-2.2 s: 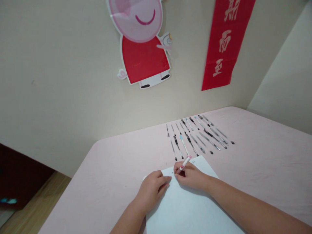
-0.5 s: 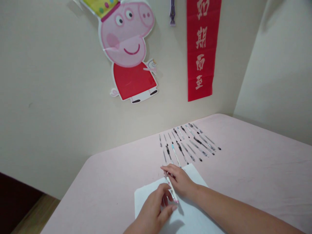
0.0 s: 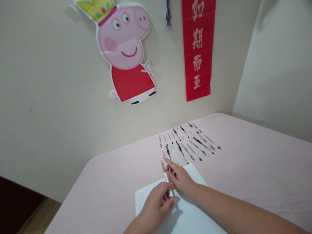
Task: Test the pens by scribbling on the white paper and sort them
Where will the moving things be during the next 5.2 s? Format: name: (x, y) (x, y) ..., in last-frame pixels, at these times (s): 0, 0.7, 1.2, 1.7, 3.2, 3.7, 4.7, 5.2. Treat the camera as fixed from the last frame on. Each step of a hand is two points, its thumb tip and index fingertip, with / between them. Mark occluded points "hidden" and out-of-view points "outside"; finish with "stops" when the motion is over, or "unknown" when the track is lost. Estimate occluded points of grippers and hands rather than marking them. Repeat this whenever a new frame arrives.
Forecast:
white and pink pen: (167, 180) (161, 163) (159, 162) (159, 162) (159, 162) (159, 162) (153, 161) (151, 161)
bunch of gel pens: (188, 150) (188, 150) (188, 150) (188, 150) (188, 150) (187, 150) (158, 161) (155, 163)
left hand: (174, 198)/(175, 192) (165, 171)/(165, 172) (160, 171)/(160, 168) (159, 171)/(159, 172) (159, 171)/(159, 172) (158, 168)/(159, 168) (158, 162)/(159, 160) (151, 164)/(156, 168)
right hand: (169, 173)/(163, 159) (169, 174)/(163, 159) (170, 183)/(164, 186) (170, 186)/(164, 188) (207, 139)/(211, 137) (199, 145)/(198, 145) (163, 162)/(162, 161) (159, 161)/(156, 163)

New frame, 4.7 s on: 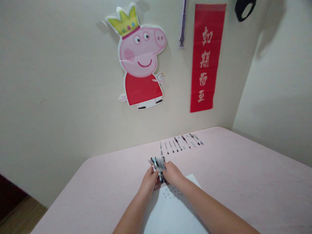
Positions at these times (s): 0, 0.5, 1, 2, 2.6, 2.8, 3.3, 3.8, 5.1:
bunch of gel pens: (159, 168) (157, 170) (158, 167) (118, 173) (110, 176) (110, 176) (110, 175) (104, 182) (104, 182)
bunch of gel pens: (181, 143) (181, 143) (181, 143) (181, 143) (181, 143) (181, 143) (181, 143) (181, 143) (158, 148)
left hand: (160, 169)/(160, 167) (152, 171)/(157, 175) (162, 166)/(150, 159) (116, 179)/(114, 178) (110, 180)/(104, 181) (113, 179)/(103, 179) (115, 176)/(104, 176) (130, 173)/(128, 165) (139, 175)/(140, 169)
right hand: (164, 169)/(162, 168) (160, 169)/(156, 170) (166, 168)/(160, 164) (168, 165)/(165, 161) (168, 166)/(165, 161) (169, 166)/(165, 161) (183, 149)/(179, 145) (201, 141)/(200, 138) (152, 151)/(161, 144)

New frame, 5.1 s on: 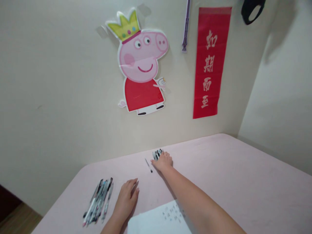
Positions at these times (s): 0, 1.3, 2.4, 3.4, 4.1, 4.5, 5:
bunch of gel pens: (158, 157) (129, 190) (111, 191) (103, 192) (103, 198) stops
left hand: (137, 188)/(138, 181) (132, 183)/(133, 181) (115, 192)/(113, 181) (111, 190)/(102, 183) (151, 226)/(157, 209) (154, 231)/(158, 209) (153, 231)/(158, 208)
right hand: (152, 161)/(162, 153) (129, 199)/(129, 187) (141, 201)/(135, 202) (161, 207)/(157, 211) (157, 205)/(156, 208) stops

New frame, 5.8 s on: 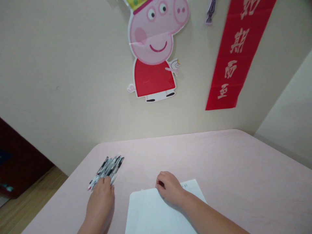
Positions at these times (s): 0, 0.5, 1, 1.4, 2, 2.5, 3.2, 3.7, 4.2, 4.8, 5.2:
clear pen barrel: (110, 185) (111, 187) (155, 172) (149, 176) (148, 179) (150, 175) (149, 171) (152, 167) (151, 168) stops
small black pen end cap: hidden hidden hidden (136, 182) (135, 186) (136, 184) (158, 178) (163, 169) stops
left hand: (110, 185)/(111, 186) (105, 189)/(111, 189) (152, 176)/(158, 173) (159, 174)/(160, 178) (158, 176)/(160, 177) (156, 174)/(157, 177) (145, 163)/(147, 165) (149, 167)/(150, 163) (148, 166)/(149, 165) stops
right hand: (159, 185)/(157, 187) (159, 185)/(157, 188) (163, 166)/(163, 171) (160, 171)/(161, 175) (161, 172)/(161, 174) (167, 170)/(165, 171) (165, 169)/(162, 173) (163, 166)/(164, 177) (161, 169)/(164, 175) stops

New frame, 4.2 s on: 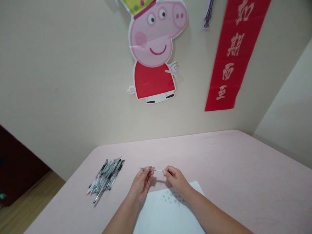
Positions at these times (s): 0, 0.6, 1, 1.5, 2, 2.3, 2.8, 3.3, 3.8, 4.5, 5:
clear pen barrel: (152, 170) (152, 170) (152, 171) (152, 171) (152, 171) (151, 170) (150, 170) (147, 168) (148, 169) (136, 168) (145, 168)
black ink refill: hidden hidden hidden hidden hidden hidden hidden hidden hidden (156, 170) (162, 167)
left hand: (149, 168)/(150, 167) (149, 168)/(149, 168) (149, 168)/(149, 169) (149, 168)/(149, 168) (149, 168)/(150, 169) (149, 168)/(149, 169) (154, 170)/(153, 168) (146, 167)/(146, 168) (150, 167)/(148, 168) (139, 166)/(139, 166) (149, 166)/(148, 168)
right hand: (162, 171)/(166, 177) (162, 173)/(164, 176) (163, 171)/(165, 178) (163, 171)/(165, 178) (163, 170)/(164, 179) (164, 173)/(164, 177) (163, 174)/(164, 176) (166, 174)/(164, 174) (165, 176)/(163, 171) (168, 172)/(165, 174) (173, 170)/(170, 172)

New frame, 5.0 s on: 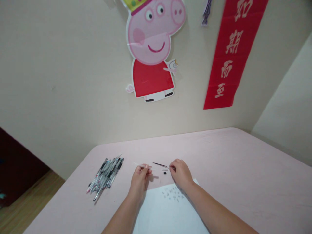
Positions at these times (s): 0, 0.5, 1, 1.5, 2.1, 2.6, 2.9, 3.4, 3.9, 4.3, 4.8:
clear pen barrel: (145, 166) (151, 170) (156, 169) hidden hidden hidden hidden hidden hidden hidden hidden
black ink refill: (161, 165) (160, 165) (160, 165) (160, 164) (161, 154) (189, 140) (192, 137) (192, 136) (194, 138) stops
small black pen end cap: (165, 173) (165, 173) (165, 173) (165, 172) hidden hidden hidden hidden (196, 143) stops
left hand: (149, 164)/(147, 166) (157, 170)/(155, 171) (162, 176)/(161, 180) (161, 177)/(160, 184) (160, 177)/(160, 185) (161, 177)/(160, 185) (160, 177)/(160, 185) (161, 177)/(160, 185) (160, 177)/(160, 185) (161, 178)/(162, 185) (150, 171)/(151, 174)
right hand: (172, 167)/(169, 170) (160, 176)/(158, 175) (168, 173)/(167, 174) (163, 175)/(159, 166) (165, 160)/(159, 154) (188, 145)/(185, 139) (193, 143)/(189, 136) (193, 141)/(188, 138) (169, 169)/(167, 171) (166, 176)/(165, 179) (166, 177)/(164, 179)

